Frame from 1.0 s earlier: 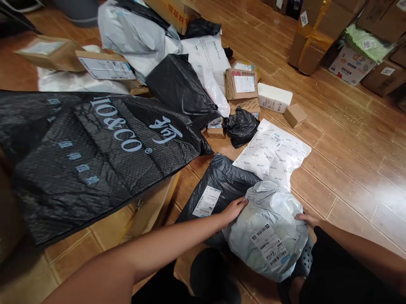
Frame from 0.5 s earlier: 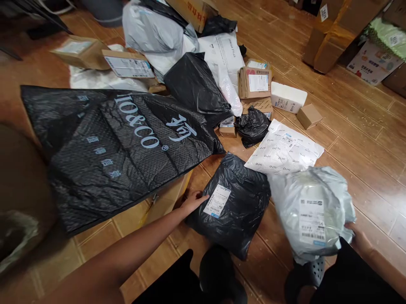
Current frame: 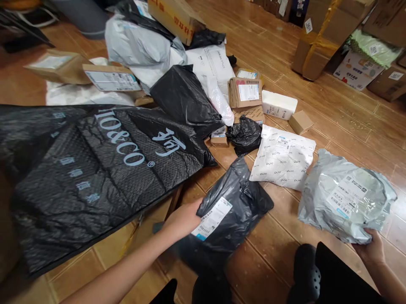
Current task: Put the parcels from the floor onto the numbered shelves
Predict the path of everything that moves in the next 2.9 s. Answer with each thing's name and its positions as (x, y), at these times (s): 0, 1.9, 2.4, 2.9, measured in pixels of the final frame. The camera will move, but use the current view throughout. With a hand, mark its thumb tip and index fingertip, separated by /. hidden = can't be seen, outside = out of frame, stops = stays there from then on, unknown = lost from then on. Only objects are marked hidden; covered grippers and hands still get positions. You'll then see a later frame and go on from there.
bulky light grey mailer bag: (346, 198) (352, 201) (310, 211) (245, 226)
dark grey mailer bag: hidden (283, 173) (250, 189) (201, 213)
white patterned mailer bag: (283, 158) (283, 158) (248, 166) (196, 178)
right hand: (359, 226)/(359, 220) (371, 219)/(383, 215) unknown

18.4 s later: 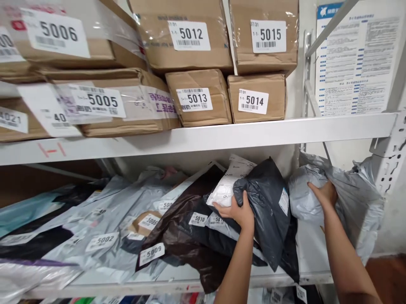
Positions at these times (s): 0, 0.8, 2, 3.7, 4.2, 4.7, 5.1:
bulky light grey mailer bag: (308, 193) (313, 213) (313, 211) hidden hidden hidden hidden
dark grey mailer bag: (270, 207) (284, 206) (277, 207) (271, 208) hidden hidden hidden
white patterned mailer bag: (230, 182) (256, 176) (251, 188) (251, 188) hidden hidden hidden
dark brown mailer bag 5009: (181, 224) (181, 224) (181, 224) (198, 243) (210, 240) stops
crinkled black mailer bag: (38, 232) (38, 232) hidden hidden hidden outside outside
left hand: (242, 193)/(238, 195) (277, 189)/(267, 190) (263, 217)/(265, 215) (164, 266)/(166, 249) unknown
right hand: (308, 180)/(325, 177) (303, 216)/(321, 227) (282, 235)/(303, 217) unknown

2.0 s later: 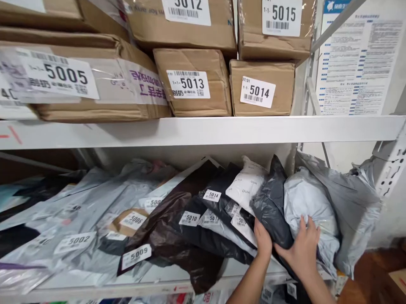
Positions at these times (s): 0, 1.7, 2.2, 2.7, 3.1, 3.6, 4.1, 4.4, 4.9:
dark brown mailer bag 5009: (171, 228) (188, 243) (201, 240) (201, 240) (201, 240) (201, 240) (201, 240) hidden hidden
crinkled black mailer bag: hidden hidden hidden outside outside (28, 238) outside outside outside
pale grey mailer bag 3034: hidden hidden (49, 220) (49, 220) (49, 220) (64, 222) outside outside outside
left hand: (257, 217)/(260, 214) (148, 269)/(151, 251) unknown

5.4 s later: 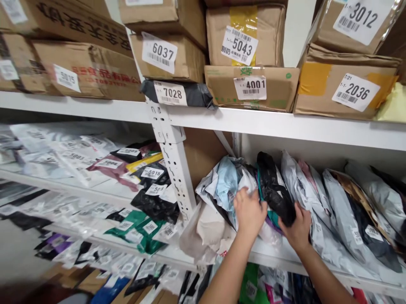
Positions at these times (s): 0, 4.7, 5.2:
crinkled black mailer bag: (276, 190) (278, 169) (278, 169)
translucent white mailer bag: (251, 190) (278, 217) (278, 217)
grey mailer bag 5002: (346, 220) (345, 188) (351, 197)
left hand: (259, 202)/(256, 193) (361, 205)/(365, 201) unknown
right hand: (281, 215)/(287, 205) (348, 235)/(352, 225) (357, 229)/(360, 218)

